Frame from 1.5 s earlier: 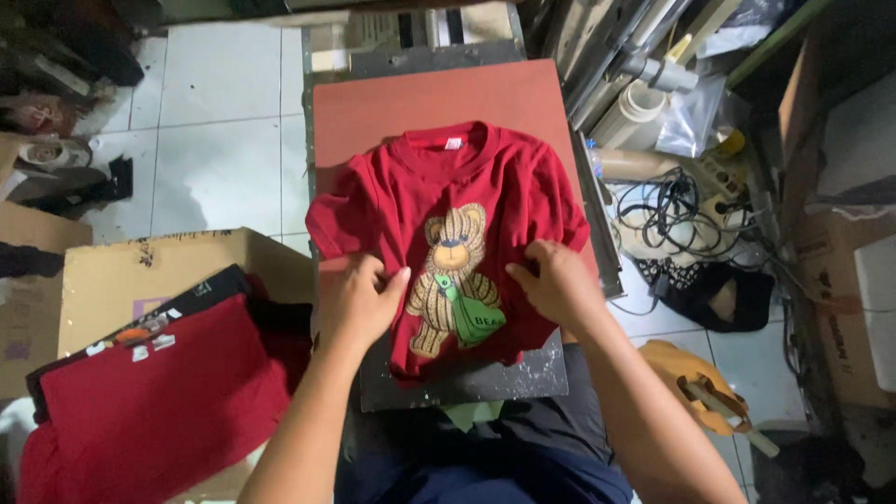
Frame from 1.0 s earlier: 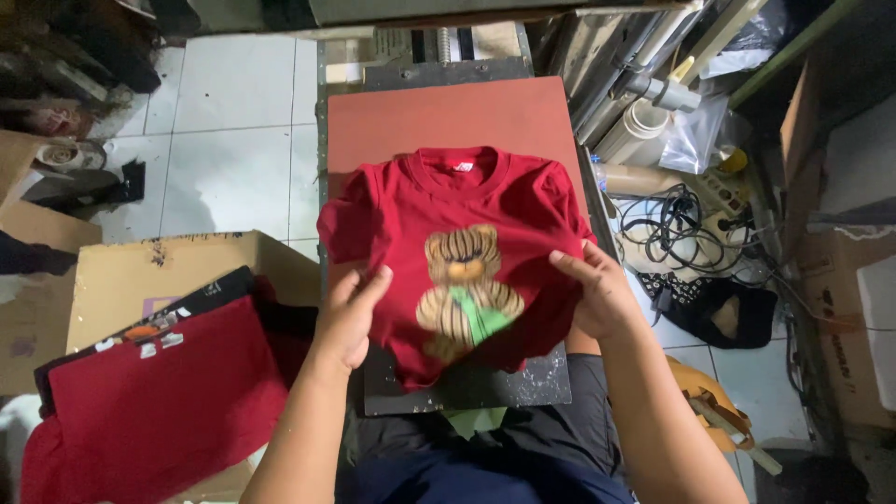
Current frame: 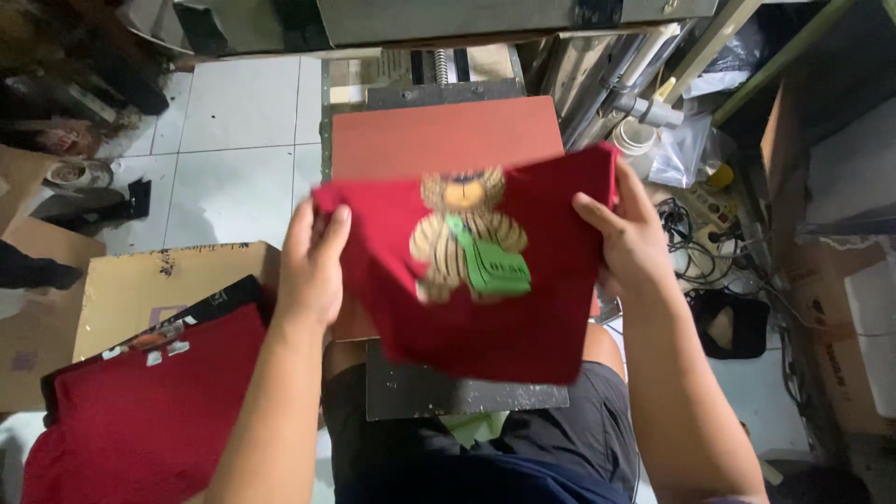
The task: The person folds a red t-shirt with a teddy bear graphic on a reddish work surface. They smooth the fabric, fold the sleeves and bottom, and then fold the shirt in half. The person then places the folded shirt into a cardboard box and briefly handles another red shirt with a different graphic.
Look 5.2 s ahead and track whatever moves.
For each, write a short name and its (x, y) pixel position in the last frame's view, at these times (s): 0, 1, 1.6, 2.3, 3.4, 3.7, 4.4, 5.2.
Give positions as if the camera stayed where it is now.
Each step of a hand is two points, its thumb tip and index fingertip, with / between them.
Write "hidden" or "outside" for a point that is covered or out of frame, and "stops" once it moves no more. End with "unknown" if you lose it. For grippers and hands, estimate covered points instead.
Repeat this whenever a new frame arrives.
red t-shirt with teddy bear graphic: (465, 238) (458, 207) (457, 220) (462, 238) (449, 204) (455, 217) (457, 222) (461, 225)
left hand: (359, 208)/(345, 185) (366, 235)/(366, 244) (365, 255)/(362, 251) (357, 276)/(359, 276) (394, 258)/(370, 252) (376, 273)/(349, 275) (421, 357)/(409, 335) (379, 342)/(384, 333)
right hand: (568, 197)/(594, 147) (568, 215)/(570, 220) (556, 247)/(555, 227) (557, 238)/(569, 223) (544, 250)/(564, 212) (559, 273)/(573, 232) (520, 345)/(524, 320) (584, 320)/(580, 310)

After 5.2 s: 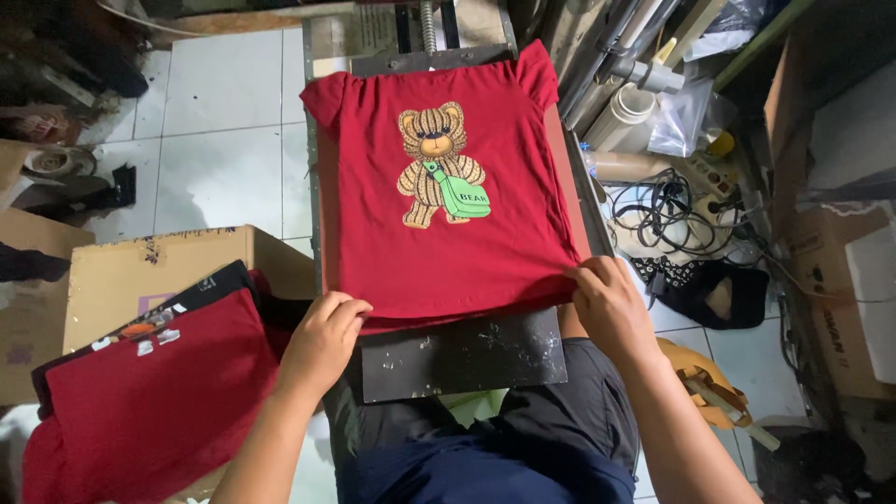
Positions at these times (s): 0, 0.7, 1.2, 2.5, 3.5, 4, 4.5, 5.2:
red t-shirt with teddy bear graphic: (445, 193) (445, 203) (442, 193) (438, 182) (431, 137) (432, 130) (435, 128) outside
reddish sliding lower platen of heat press: (445, 190) (445, 190) (445, 190) (439, 181) (432, 133) (432, 124) (439, 118) outside
left hand: (364, 317)/(369, 308) (333, 340)/(346, 328) (388, 294)/(385, 284) (355, 328)/(337, 285) (356, 268)/(339, 230) (357, 250)/(337, 214) (403, 234)/(388, 200) (430, 212)/(411, 179)
right hand: (574, 289)/(569, 279) (591, 312)/(581, 297) (539, 257)/(547, 239) (558, 303)/(567, 261) (543, 240)/(554, 208) (543, 225)/(551, 190) (483, 220)/(496, 182) (473, 198)/(478, 186)

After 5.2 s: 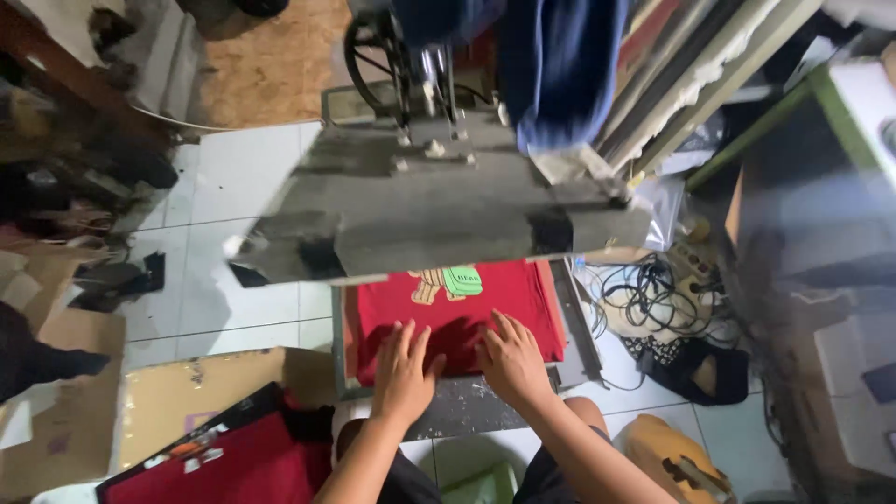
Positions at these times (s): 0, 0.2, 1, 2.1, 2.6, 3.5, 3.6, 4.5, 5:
heat press lever handle wrapped in navy cloth: (539, 35) (539, 35) outside outside outside (467, 274) (470, 309) (475, 333) (474, 336)

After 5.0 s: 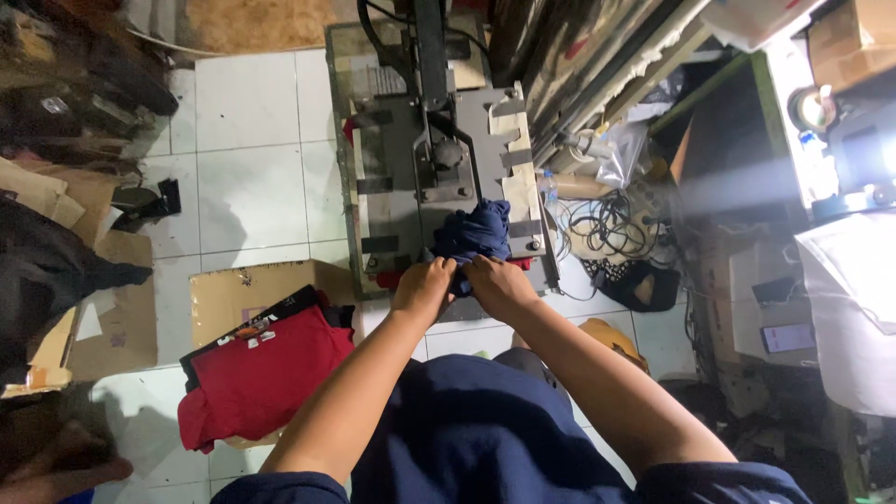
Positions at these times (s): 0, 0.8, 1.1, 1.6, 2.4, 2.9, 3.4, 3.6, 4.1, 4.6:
red t-shirt with teddy bear graphic: (388, 280) (388, 280) (388, 280) (388, 280) (388, 280) (388, 280) (388, 280) (388, 280) (446, 231) (446, 228)
heat press lever handle wrapped in navy cloth: (468, 249) (468, 247) (470, 239) (470, 86) outside outside hidden hidden hidden hidden
left hand: (448, 297)/(449, 273) (449, 296)/(447, 273) (451, 294)/(449, 266) (439, 97)/(423, 45) outside (408, 179)/(411, 167) (438, 251)/(435, 241) (428, 264)/(425, 254) (393, 271)/(371, 260) (397, 272)/(377, 270)
right hand: (478, 281)/(471, 274) (479, 291)/(475, 277) (478, 290)/(479, 265) (499, 94)/(498, 36) outside (524, 151)/(528, 147) (453, 250)/(455, 236) (474, 256)/(472, 241) (504, 253)/(526, 237) (503, 254)/(519, 250)

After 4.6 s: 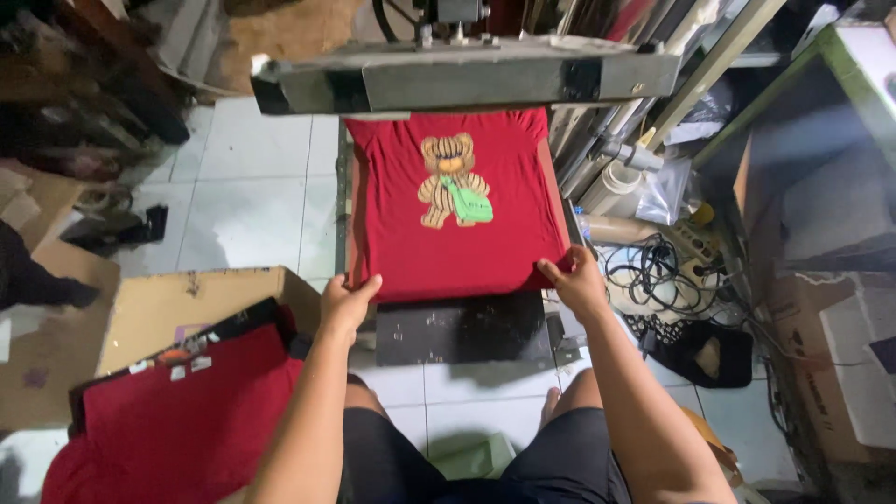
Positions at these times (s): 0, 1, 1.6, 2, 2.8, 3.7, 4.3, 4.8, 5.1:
red t-shirt with teddy bear graphic: (456, 199) (457, 257) stops
reddish sliding lower platen of heat press: (456, 193) (457, 254) stops
left hand: (385, 276)/(358, 277) (376, 344)/(342, 343) (451, 325)/(443, 292) (451, 324)/(440, 299) (455, 310)/(452, 271) (452, 310)/(451, 277) (455, 314)/(465, 279) (454, 317)/(462, 286) (453, 314)/(457, 285)
right hand: (537, 260)/(558, 258) (549, 330)/(577, 315) (474, 299)/(486, 276) (478, 272)/(493, 241) (464, 307)/(470, 273) (475, 304)/(475, 281) (497, 307)/(493, 280) (468, 284)/(463, 253) (499, 307)/(497, 276)

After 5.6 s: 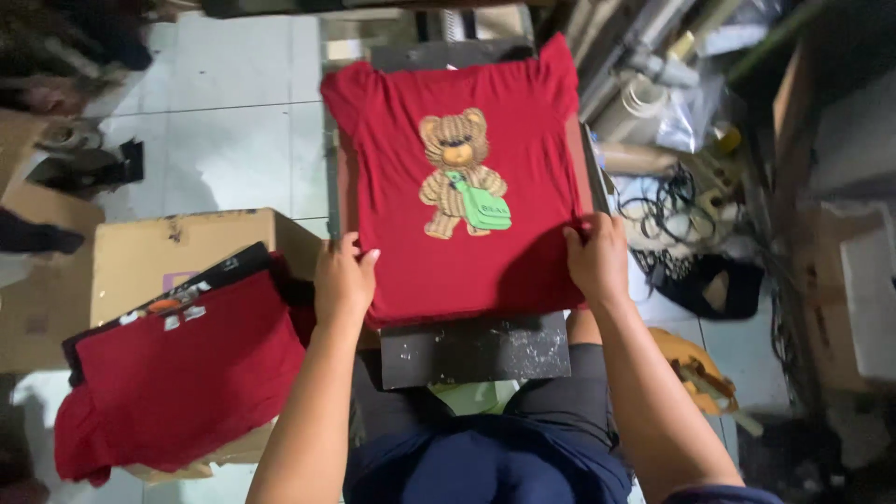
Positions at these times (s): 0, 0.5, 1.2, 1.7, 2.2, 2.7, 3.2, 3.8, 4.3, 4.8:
red t-shirt with teddy bear graphic: (462, 193) (463, 194) (467, 225) (467, 232) (473, 242) (484, 167) (469, 210) stops
left hand: (377, 252)/(357, 235) (378, 239)/(369, 241) (393, 317)/(381, 319) (374, 227)/(367, 228) (342, 228)/(340, 228) (306, 143)/(257, 95) (369, 289)/(371, 284) (452, 263)/(452, 224) (445, 270)/(446, 236) (445, 273)/(437, 255)
right hand: (567, 231)/(584, 221) (557, 222)/(567, 226) (569, 287)/(584, 283) (567, 214)/(575, 215) (613, 223)/(622, 215) (700, 113)/(723, 86) (597, 272)/(594, 264) (483, 268)/(486, 227) (504, 272)/(497, 244) (504, 270)/(506, 262)

